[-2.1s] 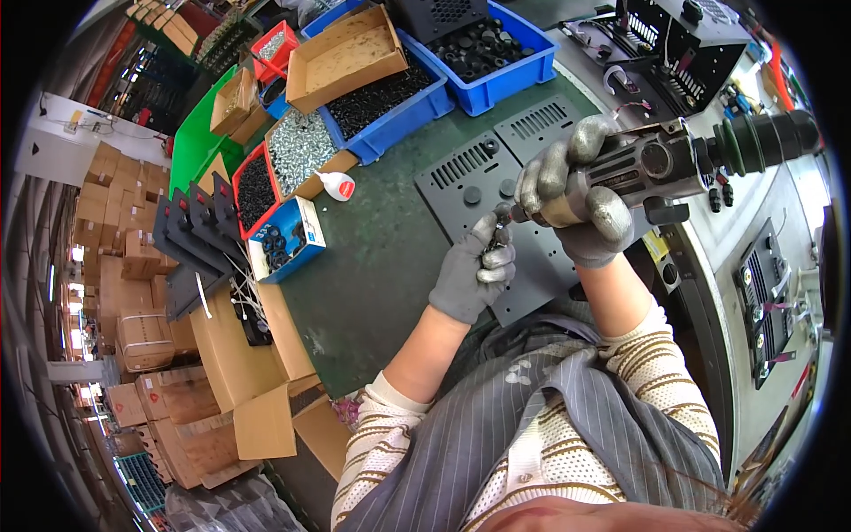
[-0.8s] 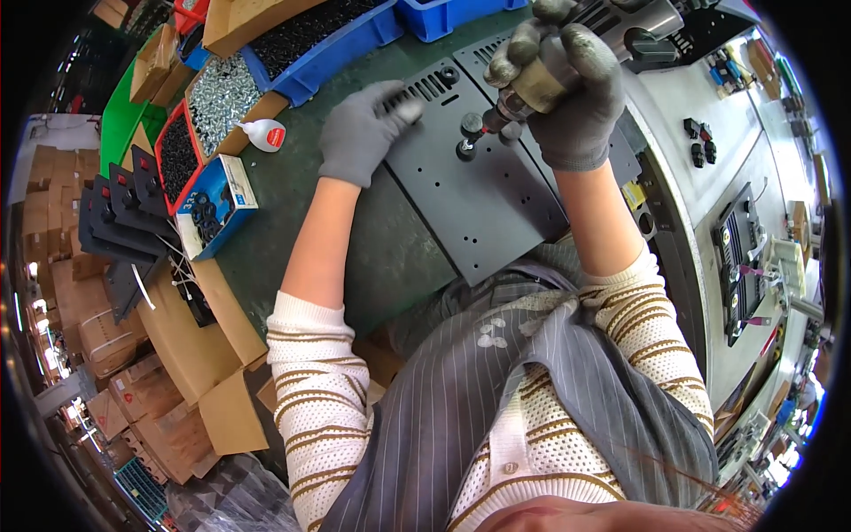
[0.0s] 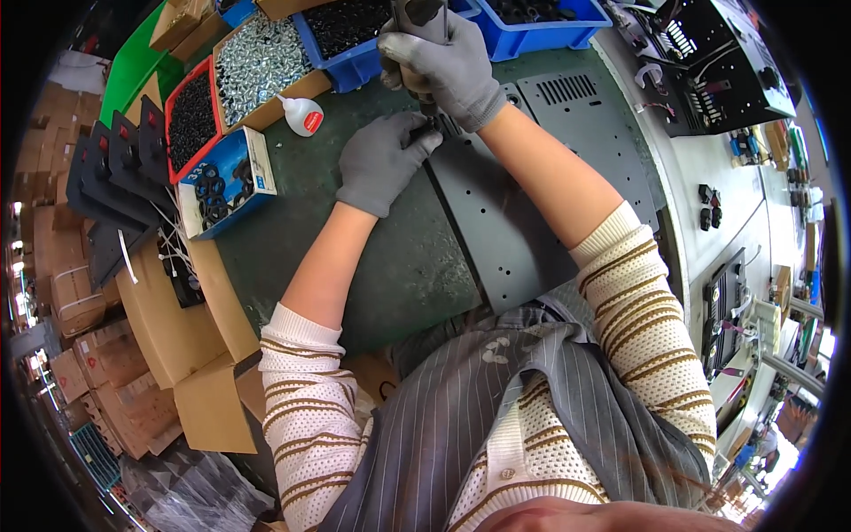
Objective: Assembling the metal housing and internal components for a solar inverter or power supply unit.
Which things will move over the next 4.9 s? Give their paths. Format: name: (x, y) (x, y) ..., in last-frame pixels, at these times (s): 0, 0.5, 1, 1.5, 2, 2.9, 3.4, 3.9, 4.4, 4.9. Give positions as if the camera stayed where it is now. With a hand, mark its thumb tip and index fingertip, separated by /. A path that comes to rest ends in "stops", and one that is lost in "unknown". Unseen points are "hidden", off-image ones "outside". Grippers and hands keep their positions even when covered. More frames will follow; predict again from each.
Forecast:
pneumatic screwdriver: (423, 27) (445, 44) (680, 181) (717, 257) (712, 214) (628, 63) (566, 46) (586, 22) (668, 148) (704, 214)
handful of silver screws: hidden hidden (437, 217) (508, 251) (493, 229) hidden hidden hidden hidden (509, 222)
black rubber foot: (528, 155) (528, 155) (528, 155) (528, 155) (528, 155) (531, 87) hidden hidden hidden (552, 96)
left hand: (446, 137)/(423, 120) (406, 114)/(401, 104) (441, 170)/(457, 172) (515, 190)/(536, 206) (516, 179)/(526, 179) (534, 103)/(519, 80) (540, 102)/(526, 91) (515, 55)/(518, 57) (464, 128)/(479, 112) (515, 179)/(540, 177)
right hand: (388, 41)/(398, 33) (407, 29)/(413, 2) (704, 183)/(687, 101) (728, 276)/(726, 191) (739, 238)/(745, 196) (646, 33)/(643, 24) (551, 14)/(553, 34) (617, 20)/outside (707, 146)/(674, 83) (731, 236)/(733, 199)

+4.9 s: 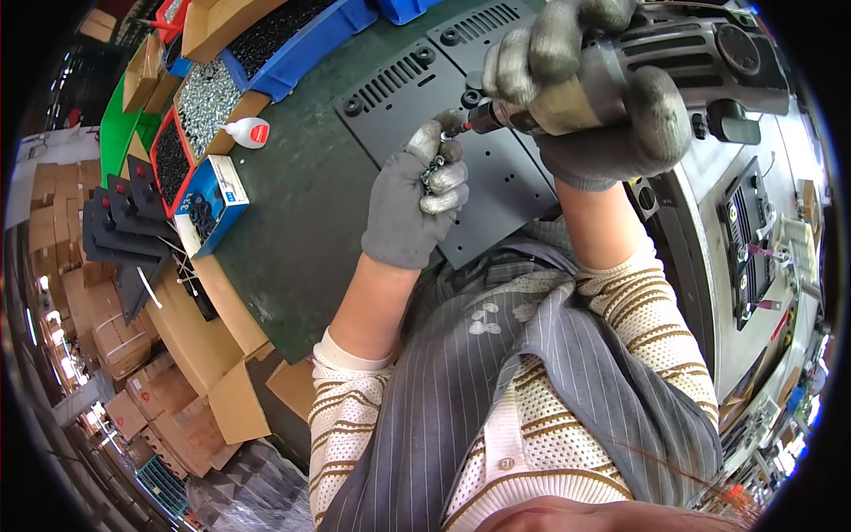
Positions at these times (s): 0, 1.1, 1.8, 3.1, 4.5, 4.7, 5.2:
pneumatic screwdriver: (614, 82) outside outside (680, 114) (720, 113) (713, 111) (691, 97)
handful of silver screws: (432, 173) hidden hidden (478, 182) hidden hidden (546, 117)
black rubber foot: (497, 73) (497, 73) (497, 73) (497, 73) (626, 139) stops
left hand: (424, 129)/(454, 118) (514, 8)/outside (510, 8)/outside (485, 133)/(512, 131) (620, 146)/(613, 126) (622, 147)/(614, 128) (578, 88)/(573, 84)
right hand: (677, 104)/(639, 42) outside outside (733, 127)/(671, 44) (733, 112)/(722, 78) (705, 104)/(700, 75) (670, 96)/(666, 66)

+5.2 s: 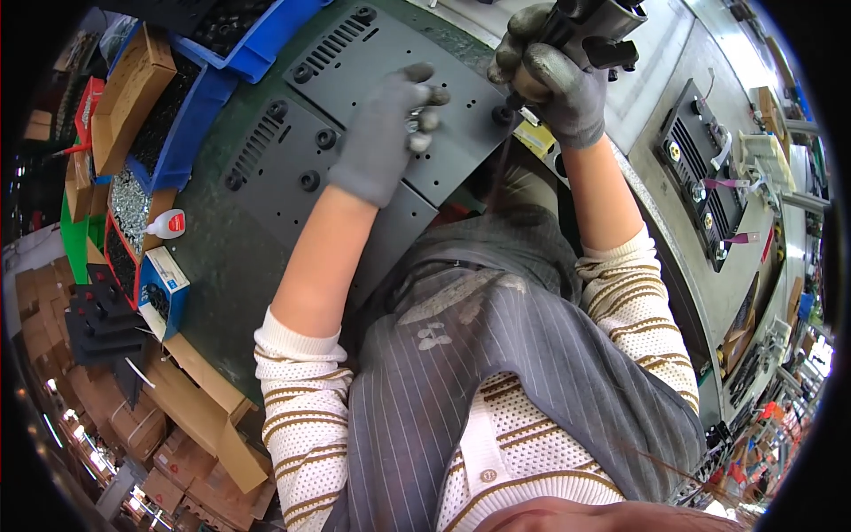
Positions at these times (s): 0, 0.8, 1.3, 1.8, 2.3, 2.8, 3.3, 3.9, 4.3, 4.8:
pneumatic screwdriver: (565, 43) (543, 156) (530, 187) (580, 118) (566, 110) (479, 96) (476, 88) (476, 103) (412, 142) (556, 54)
handful of silver screws: (411, 126) (378, 223) (384, 228) hidden hidden hidden hidden (344, 226) (356, 233) hidden
black rubber foot: (347, 146) (347, 146) (347, 146) (348, 148) (414, 164) (444, 171) stops
left hand: (431, 85)/(436, 78) (378, 175)/(406, 148) (375, 175)/(408, 143) (368, 156)/(365, 132) (422, 172)/(409, 146) (448, 190)/(432, 170) (420, 155)/(400, 136) (331, 184)/(357, 158) (339, 188)/(369, 187) (401, 164)/(434, 173)
right hand: (533, 52)/(526, 17) (647, 186)/(551, 17) (647, 250)/(524, 84) (656, 121)/(559, 33) (584, 121)/(531, 50) (427, 138)/(423, 92) (468, 101)/(425, 44) (583, 95)/outside (522, 117)/(401, 19) (621, 57)/(546, 8)

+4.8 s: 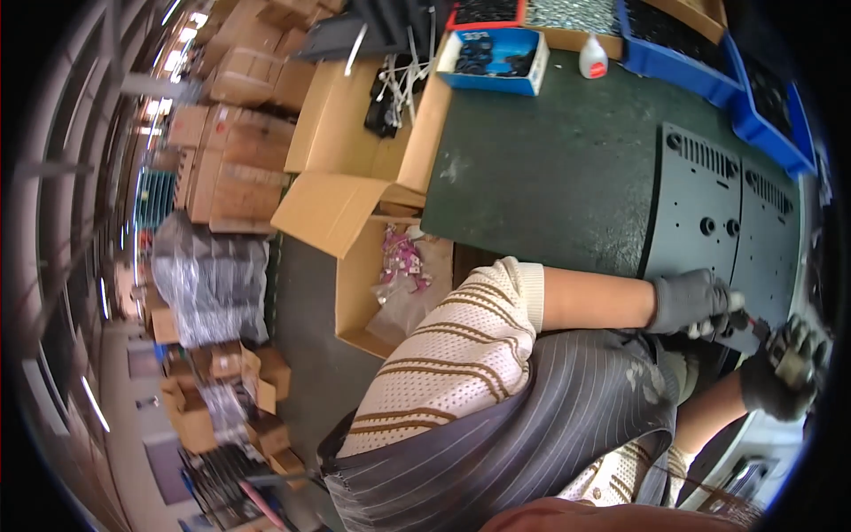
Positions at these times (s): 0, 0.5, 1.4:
pneumatic screwdriver: (798, 359) (804, 356) (780, 370)
black rubber foot: (733, 227) (726, 264) (708, 326)
left hand: (742, 300)/(734, 320) (727, 234)/(719, 213) (698, 333)/(705, 313)
right hand: (803, 399)/(818, 341) (809, 383)/(819, 332) (783, 377)/(806, 333)

